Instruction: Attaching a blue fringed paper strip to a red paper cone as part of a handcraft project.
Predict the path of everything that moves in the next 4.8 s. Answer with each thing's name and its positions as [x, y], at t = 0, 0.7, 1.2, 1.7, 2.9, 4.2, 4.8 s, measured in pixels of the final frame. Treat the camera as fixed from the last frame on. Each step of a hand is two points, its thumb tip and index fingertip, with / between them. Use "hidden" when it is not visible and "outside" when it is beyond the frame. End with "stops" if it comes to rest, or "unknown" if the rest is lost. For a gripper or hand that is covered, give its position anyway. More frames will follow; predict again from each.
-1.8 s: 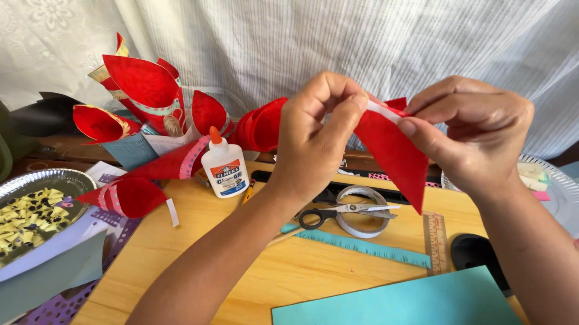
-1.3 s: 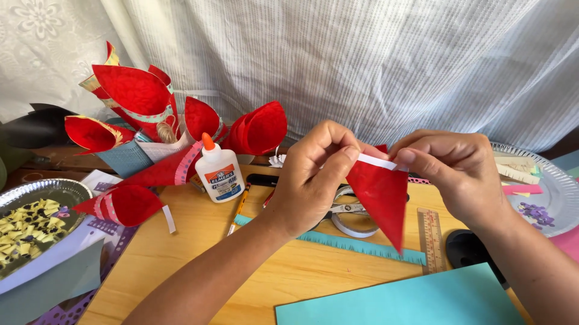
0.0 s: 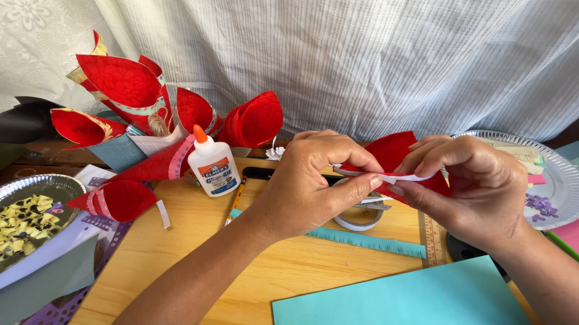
red paper cone with white-taped rim: [403, 164] [408, 207] [400, 221] [403, 163] [385, 233] [319, 293] [370, 212]
left hand: [383, 178]/[380, 181] [371, 185]/[367, 171] [370, 183]/[355, 195] [368, 168]/[356, 197] [377, 177]/[374, 187] [330, 186]/[321, 201] [331, 193]/[333, 188]
right hand: [394, 190]/[425, 180] [401, 182]/[418, 139] [381, 191]/[393, 188] [393, 189]/[403, 196] [405, 168]/[384, 185] [324, 293]/[305, 235] [368, 202]/[353, 164]

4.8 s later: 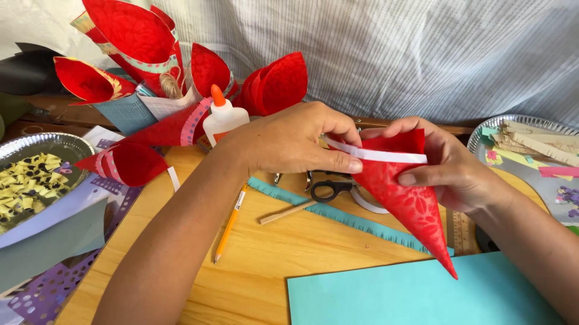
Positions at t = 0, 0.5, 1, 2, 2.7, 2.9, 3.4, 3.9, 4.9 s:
red paper cone with white-taped rim: [405, 191] [387, 217] [394, 221] [393, 216] [393, 236] [394, 237] [384, 233] [378, 225] [394, 211]
left hand: [362, 167]/[361, 163] [367, 181]/[366, 184] [378, 170]/[366, 181] [368, 152]/[356, 160] [374, 174]/[365, 183] [379, 174]/[366, 181] [367, 169]/[358, 178] [358, 161]/[349, 167] [369, 154]/[372, 154]
right hand: [400, 181]/[386, 138] [385, 177]/[385, 192] [384, 174]/[389, 192] [393, 168]/[396, 184] [381, 173]/[385, 191] [385, 179]/[388, 192] [393, 194]/[390, 209] [400, 176]/[399, 200] [397, 172]/[388, 172]

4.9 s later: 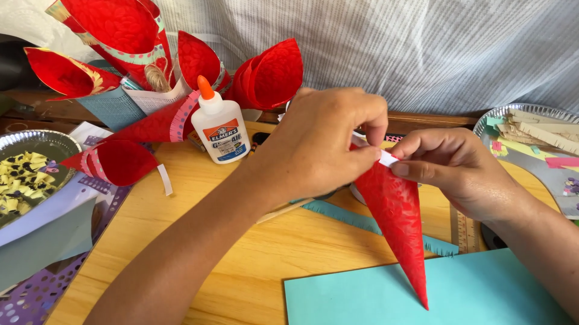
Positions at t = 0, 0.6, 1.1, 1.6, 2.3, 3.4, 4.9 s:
red paper cone with white-taped rim: [394, 209] [406, 219] [410, 219] [417, 207] [430, 215] [386, 175] [385, 179]
left hand: [367, 149]/[371, 149] [382, 153]/[382, 163] [377, 166]/[376, 176] [396, 167]/[395, 174] [402, 179]/[391, 185] [397, 150]/[399, 166] [397, 157]/[400, 170]
right hand: [398, 167]/[388, 167] [397, 170]/[391, 166] [398, 175]/[391, 178] [405, 168]/[408, 159] [399, 165]/[414, 166] [394, 158]/[406, 161] [411, 160]/[409, 160]

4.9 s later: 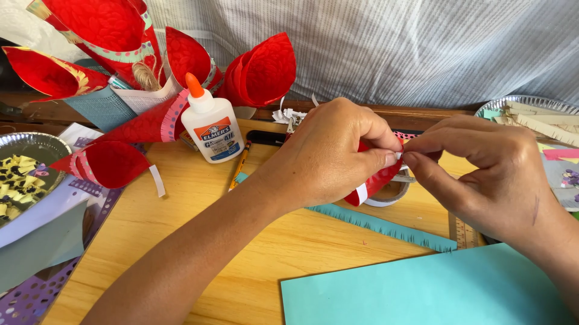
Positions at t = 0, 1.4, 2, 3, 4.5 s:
red paper cone with white-taped rim: [382, 176] [386, 174] [380, 178] [390, 178] [409, 169]
left hand: [393, 153]/[397, 166] [390, 152]/[393, 172] [388, 165]/[393, 171] [388, 164]/[392, 174] [391, 148]/[385, 164]
right hand: [408, 156]/[406, 156] [416, 156]/[412, 165] [408, 164]/[388, 133] [426, 162]/[414, 176] [420, 152]/[424, 123]

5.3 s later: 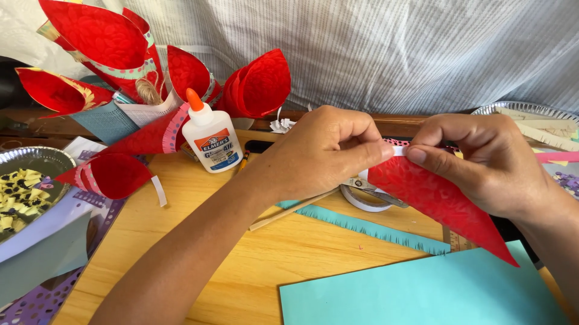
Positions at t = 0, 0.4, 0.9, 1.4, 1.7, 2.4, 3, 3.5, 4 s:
red paper cone with white-taped rim: [425, 191] [410, 198] [400, 206] [405, 202] [402, 204] [404, 201] [391, 195] [363, 237] [371, 239]
left hand: [396, 150]/[373, 171] [364, 152]/[359, 166] [364, 158]/[350, 166] [357, 134]/[353, 161] [362, 149]/[358, 162] [369, 129]/[365, 154] [372, 138]/[357, 156] [378, 180]/[359, 194] [373, 187]/[359, 198]
right hand: [411, 148]/[413, 166] [393, 153]/[394, 169] [384, 163]/[386, 175] [389, 156]/[395, 169] [399, 134]/[397, 166] [401, 149]/[401, 164] [409, 147]/[404, 158] [387, 174]/[383, 183] [385, 168]/[394, 190]

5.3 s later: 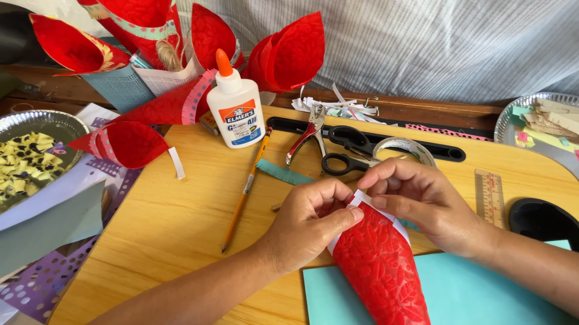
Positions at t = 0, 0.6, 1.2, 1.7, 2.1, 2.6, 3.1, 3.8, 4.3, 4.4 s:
red paper cone with white-taped rim: [378, 262] [384, 281] [391, 296] [395, 305] [394, 304] [395, 301] [395, 298] [394, 300] [397, 267] [404, 249]
left hand: [361, 212]/[359, 212] [370, 223]/[368, 226] [384, 244]/[382, 246] [386, 257]/[391, 261] [388, 253]/[390, 259] [383, 251]/[390, 257] [383, 243]/[387, 249] [382, 233]/[381, 241] [388, 195]/[387, 204] [399, 172]/[396, 185]
right hand: [374, 200]/[362, 189] [395, 233]/[385, 213] [393, 243]/[389, 242] [395, 250]/[392, 253] [398, 248]/[390, 254] [391, 245]/[402, 258] [391, 240]/[393, 252] [390, 221]/[393, 242] [401, 186]/[396, 204] [408, 164]/[404, 182]

